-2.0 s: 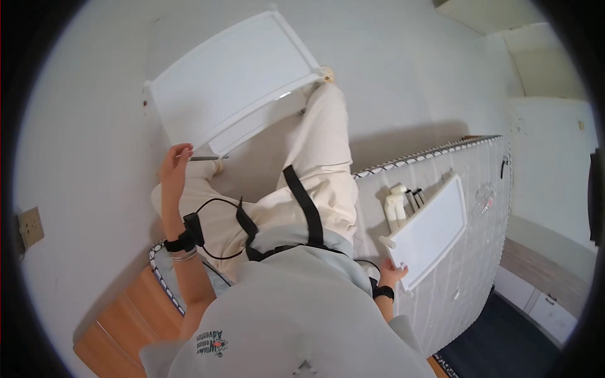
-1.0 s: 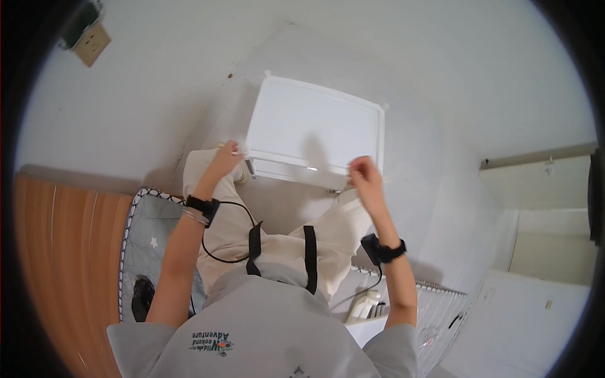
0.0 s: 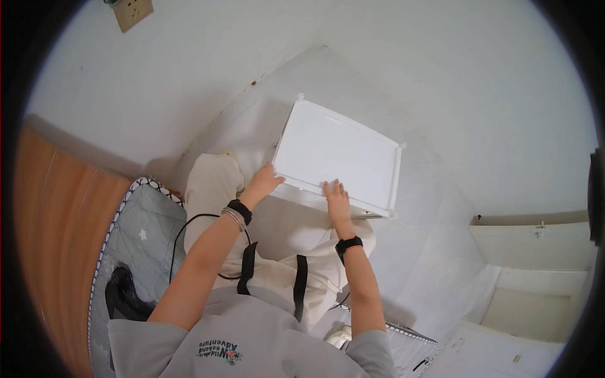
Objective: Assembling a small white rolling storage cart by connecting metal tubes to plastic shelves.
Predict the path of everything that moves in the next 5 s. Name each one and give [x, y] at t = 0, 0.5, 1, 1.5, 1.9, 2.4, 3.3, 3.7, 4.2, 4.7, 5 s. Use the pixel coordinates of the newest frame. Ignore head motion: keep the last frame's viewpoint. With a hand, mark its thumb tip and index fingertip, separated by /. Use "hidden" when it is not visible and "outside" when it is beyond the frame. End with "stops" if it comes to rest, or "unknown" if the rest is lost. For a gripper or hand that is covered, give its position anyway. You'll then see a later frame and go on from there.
white two-shelf rolling cart: [338, 161] [351, 159] [358, 175] [353, 172] [335, 155] [315, 144] [307, 146] [305, 140] [307, 154] stops
short metal leg with caster wheel: hidden [279, 196] [288, 204] [297, 212] [305, 220] [299, 219] [310, 227] [313, 227] [318, 227] [314, 226] [312, 224]
left hand: [283, 179]/[271, 169] [313, 192]/[300, 181] [312, 207]/[316, 188] [318, 195]/[329, 185] [299, 185]/[314, 173] [267, 159]/[295, 146] [255, 153]/[271, 138] [250, 142]/[263, 127] [261, 143]/[270, 130] [249, 156]/[242, 148] [259, 162]/[253, 153]
right hand: [330, 197]/[327, 182] [361, 198]/[356, 183] [368, 218]/[379, 207] [351, 206]/[355, 206] [340, 186]/[345, 188] [313, 176]/[311, 169] [277, 194]/[279, 196] [280, 197]/[284, 198] [289, 201]/[293, 203] [280, 195]/[285, 196] [277, 192]/[282, 191]

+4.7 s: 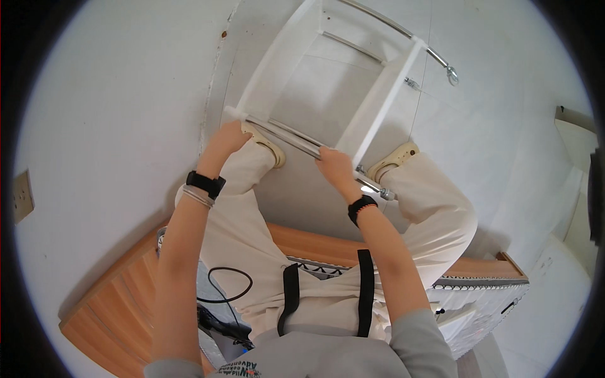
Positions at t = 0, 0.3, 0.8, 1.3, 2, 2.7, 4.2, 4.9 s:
white two-shelf rolling cart: [326, 85] [324, 85] [328, 85] [318, 88] [309, 94] [308, 98] [306, 102] [311, 102]
short metal leg with caster wheel: [376, 188] [371, 189] [366, 187] [363, 186] [352, 177] [345, 172] stops
left hand: [250, 134]/[238, 126] [262, 138]/[251, 130] [338, 164]/[334, 151] [326, 168]/[331, 161] [325, 156]/[324, 145] [346, 139]/[333, 134] stops
right hand: [317, 158]/[324, 156] [310, 159]/[316, 153] [357, 168]/[363, 156] [340, 186]/[349, 186] [325, 172]/[333, 173] [324, 161]/[326, 157] [322, 176]/[323, 165] [317, 173]/[329, 173]

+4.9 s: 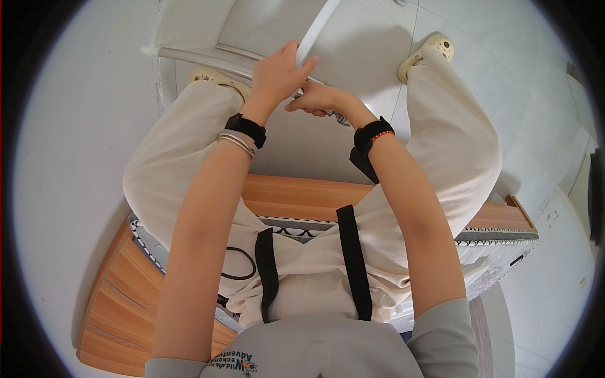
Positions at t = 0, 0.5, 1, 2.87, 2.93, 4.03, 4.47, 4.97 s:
right hand: [287, 111]/[305, 108] [286, 112]/[291, 105] [288, 112]/[298, 107] [300, 98]/[303, 96] [299, 96]/[305, 96] [294, 109]/[295, 101] [296, 98]/[301, 98] [297, 95]/[303, 90]

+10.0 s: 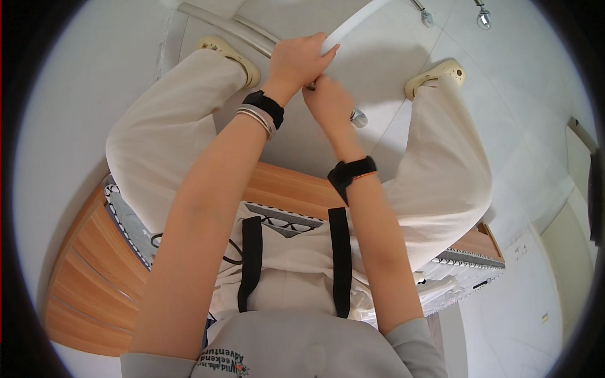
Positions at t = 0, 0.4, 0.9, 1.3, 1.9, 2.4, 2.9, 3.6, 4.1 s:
right hand: [310, 83]/[319, 83] [302, 97]/[311, 99] [306, 89]/[311, 90] [308, 88]/[313, 88] [309, 87]/[314, 89] [307, 89]/[311, 89] [305, 90]/[309, 90] [299, 98]/[310, 105] [309, 91]/[315, 91]

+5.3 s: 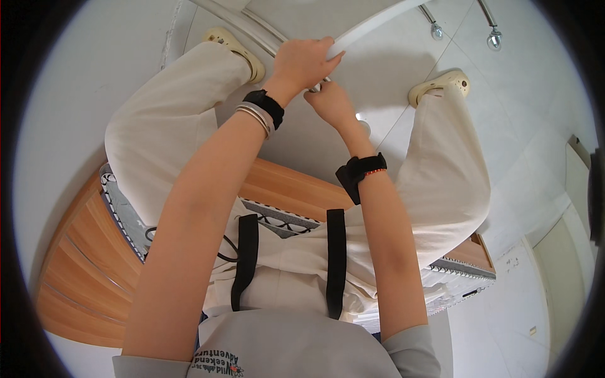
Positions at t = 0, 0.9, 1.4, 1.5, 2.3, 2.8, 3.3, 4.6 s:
short metal leg with caster wheel: [338, 107] [337, 110] [335, 109] [337, 109] [337, 113] [337, 112] [338, 113] [366, 105]
right hand: [306, 96]/[315, 98] [311, 96]/[317, 95] [303, 100]/[315, 108] [309, 93]/[317, 99] [303, 92]/[315, 98] [307, 96]/[316, 103] [318, 91]/[324, 91] [357, 79]/[361, 92]

